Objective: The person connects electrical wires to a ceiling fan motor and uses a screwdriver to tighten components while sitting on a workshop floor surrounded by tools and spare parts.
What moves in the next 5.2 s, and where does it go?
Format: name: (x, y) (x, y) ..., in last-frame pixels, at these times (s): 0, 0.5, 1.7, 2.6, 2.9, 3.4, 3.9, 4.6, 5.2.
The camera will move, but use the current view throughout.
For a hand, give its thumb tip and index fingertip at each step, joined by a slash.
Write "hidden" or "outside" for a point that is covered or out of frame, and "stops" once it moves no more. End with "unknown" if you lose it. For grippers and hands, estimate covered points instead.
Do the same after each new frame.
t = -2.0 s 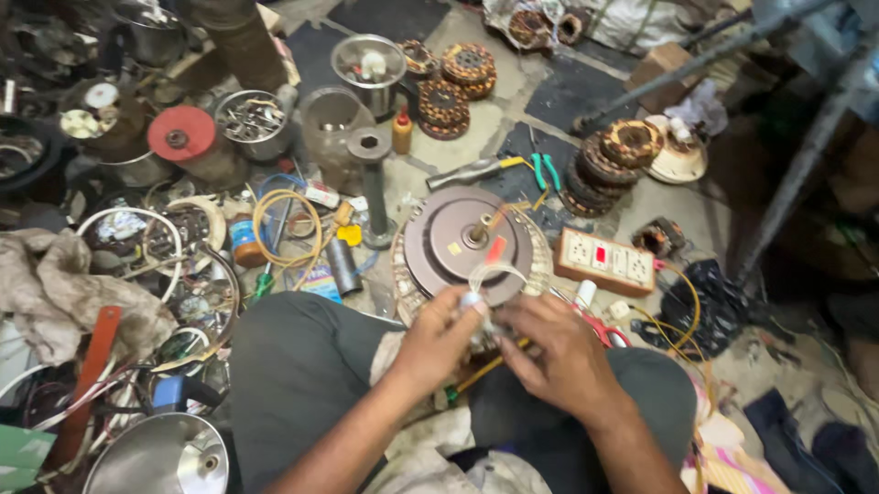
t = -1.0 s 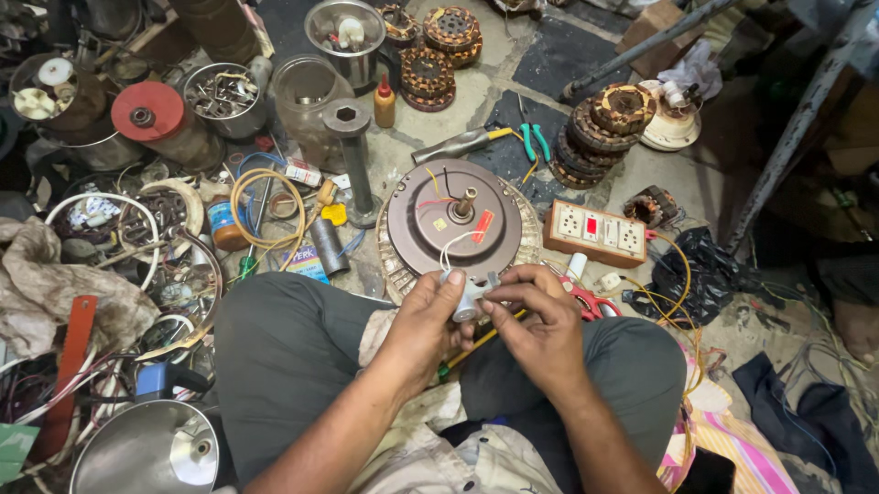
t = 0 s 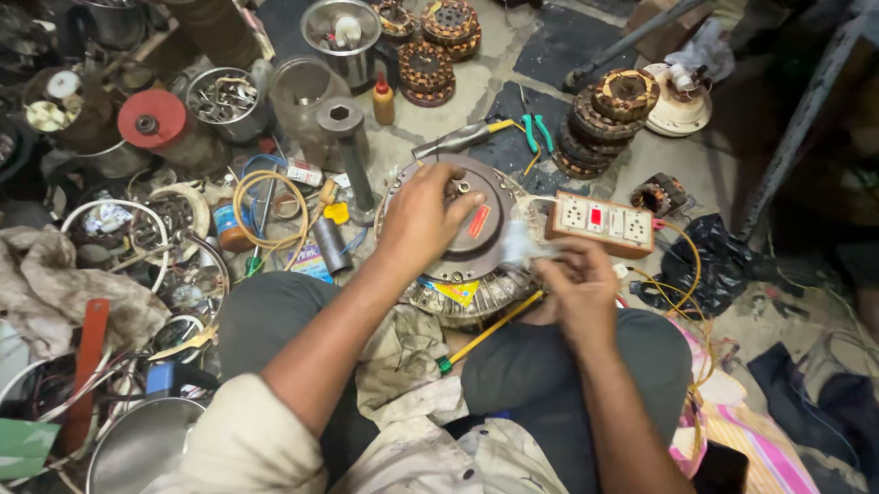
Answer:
silver cylindrical capacitor with white wires: (516, 244) (514, 219) (467, 369) hidden hidden hidden (449, 215) (437, 201) (427, 198)
small yellow tester screwdriver: hidden hidden hidden (497, 251) (496, 237) (491, 233) (495, 235) (486, 245) (525, 286)
left hand: (477, 199)/(459, 179) (474, 197)/(467, 186) (475, 358)/(470, 346) (443, 185)/(436, 183) (451, 178)/(439, 169) (448, 172)/(432, 160) (467, 188)/(467, 168) (446, 221)/(429, 169) (444, 219)/(414, 171)
right hand: (540, 265)/(557, 245) (539, 239)/(552, 215) outside (465, 244)/(473, 212) (465, 228)/(475, 203) (460, 222)/(472, 199) (465, 217)/(477, 195) (462, 216)/(474, 199) (556, 231)/(538, 230)

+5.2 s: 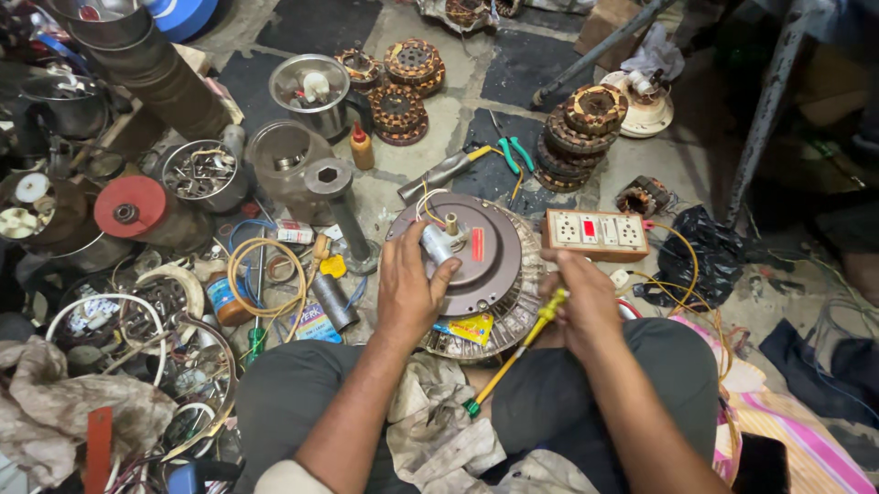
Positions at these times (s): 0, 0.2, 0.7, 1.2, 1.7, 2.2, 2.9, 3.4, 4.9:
small yellow tester screwdriver: (547, 314) (560, 291) (489, 274) (489, 273) (485, 267) (482, 267) (492, 279) (491, 277) (496, 282)
left hand: (456, 263)/(420, 221) (465, 264)/(428, 223) (466, 264)/(429, 222) (467, 262)/(430, 220) (464, 264)/(431, 220) (464, 263)/(431, 219) (467, 261)/(432, 218) (469, 260)/(433, 217) (466, 251)/(451, 228)
right hand: (568, 256)/(550, 256) (579, 293)/(567, 284) (493, 289)/(490, 267) (494, 285)/(487, 267) (494, 275)/(492, 277) (492, 267)/(483, 273) stops

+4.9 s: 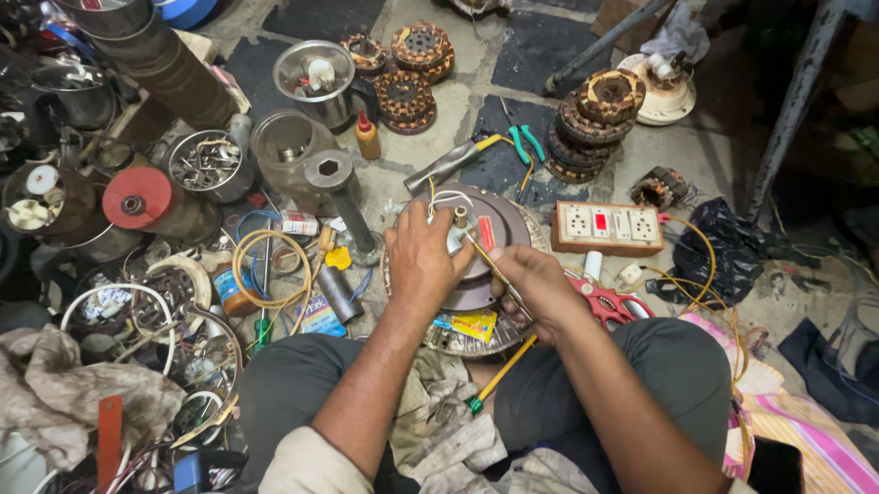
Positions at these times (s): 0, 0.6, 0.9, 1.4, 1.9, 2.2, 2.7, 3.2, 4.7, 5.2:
silver cylindrical capacitor with white wires: (455, 240) (455, 238) (455, 236) (459, 238) (459, 239) (459, 242) (489, 242) stops
round brown ceiling fan motor: (461, 248) (459, 246) (459, 244) (460, 247) (459, 249) (461, 252) (468, 246) (456, 254) (432, 271) (432, 271)
small yellow tester screwdriver: (499, 274) (488, 258) (486, 253) (487, 255) (487, 253) (488, 255) (552, 242) (497, 276) (485, 265) (525, 300)
left hand: (468, 242)/(453, 218) (467, 239)/(450, 218) (468, 238)/(451, 215) (471, 246)/(453, 224) (474, 247)/(456, 217) (471, 250)/(461, 218) (453, 249)/(467, 214) (417, 265)/(411, 231) (450, 303)/(449, 287) (470, 293)/(465, 282)
right hand: (496, 259)/(490, 267) (489, 262)/(494, 263) (489, 260)/(491, 261) (495, 260)/(485, 274) (493, 253)/(484, 275) (500, 260)/(494, 277) (523, 238)/(524, 248) (477, 280)/(483, 269) (455, 253)/(466, 248) (494, 293)/(497, 284)

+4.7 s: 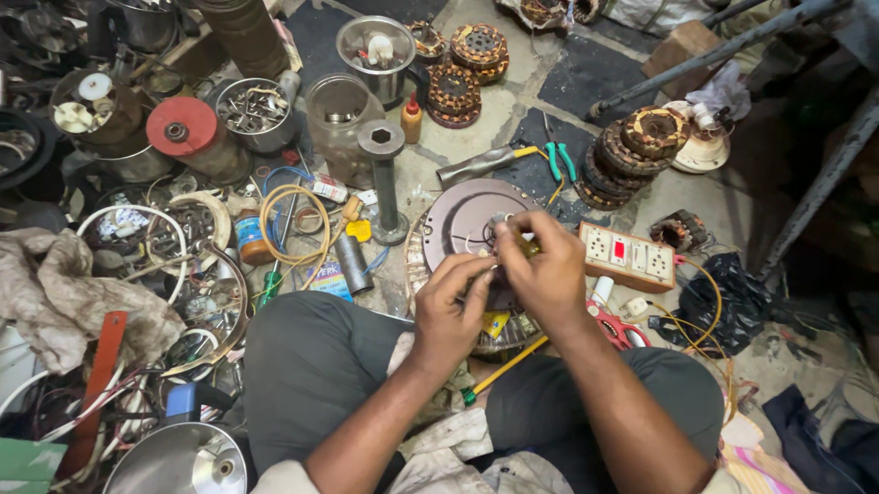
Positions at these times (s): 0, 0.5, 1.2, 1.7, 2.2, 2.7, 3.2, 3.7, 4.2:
small yellow tester screwdriver: (526, 247) (555, 289) (556, 308) (553, 302) (549, 295) (563, 288) (576, 281) (589, 274) (567, 245)
left hand: (486, 276)/(489, 260) (504, 271)/(501, 261) (492, 296)/(519, 273) (492, 298)/(520, 273) (493, 294)/(520, 272) (488, 293)/(515, 272) (488, 300)/(519, 275) (470, 264)/(470, 248) (468, 253)/(466, 252)
right hand: (500, 230)/(511, 227) (526, 276)/(531, 269) (534, 276)/(536, 277) (532, 296)/(534, 275) (535, 293)/(545, 272) (528, 294)/(539, 278) (531, 296)/(537, 285) (566, 266)/(556, 276) (533, 235)/(540, 229)

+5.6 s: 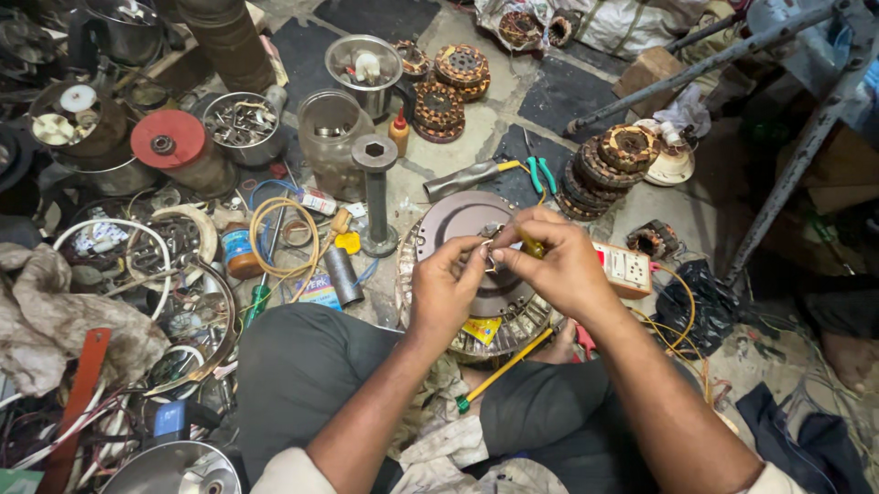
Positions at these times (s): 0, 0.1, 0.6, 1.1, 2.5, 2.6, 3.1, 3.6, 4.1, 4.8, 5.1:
small yellow tester screwdriver: (532, 244) (531, 244) (538, 255) (548, 284) (550, 293) (551, 280) (543, 284) (539, 267) (533, 372) hidden hidden
left hand: (483, 251)/(485, 242) (486, 256)/(488, 247) (489, 266)/(495, 267) (496, 271)/(505, 262) (496, 276)/(503, 261) (497, 276)/(504, 262) (493, 279)/(500, 264) (491, 281)/(497, 264) (445, 270)/(447, 242) (436, 256)/(447, 242) (378, 259)/(382, 244)
right hand: (498, 255)/(504, 244) (498, 256)/(502, 243) (507, 262)/(511, 254) (519, 265)/(519, 262) (525, 269)/(521, 271) (524, 275)/(523, 269) (516, 280)/(520, 273) (515, 266)/(510, 276) (543, 383)/(536, 371) outside (509, 442)/(498, 431)

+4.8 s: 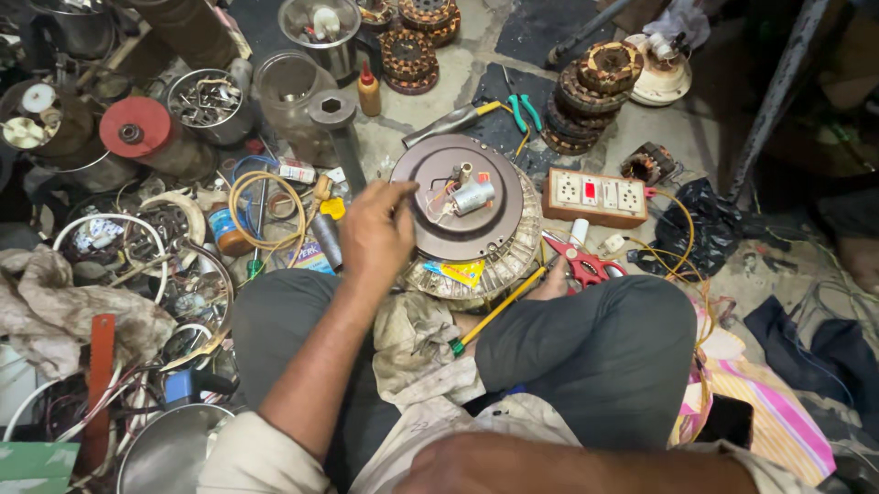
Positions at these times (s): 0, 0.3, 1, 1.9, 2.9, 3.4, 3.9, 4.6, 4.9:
yellow test lead with black tape: hidden hidden hidden hidden (427, 316) (396, 290) (316, 332) (261, 311) (281, 312)
white electrical plug: (614, 243) (614, 243) (614, 243) (614, 243) (614, 243) (614, 243) (614, 243) (604, 236) (599, 158)
left hand: (405, 203)/(413, 187) (346, 214)/(349, 198) (457, 377)/(459, 373) (357, 238)/(361, 227) (358, 252)/(332, 221) (379, 339)/(367, 322) (278, 297)/(303, 293) (243, 289)/(261, 279) (259, 288)/(268, 292)
right hand: outside (482, 373)/(473, 365) (544, 212)/(542, 209) (514, 295)/(507, 263) (463, 340)/(436, 305) (397, 279)/(387, 292) (423, 305)/(425, 300) (619, 232)/(617, 225) (611, 165)/(610, 154)

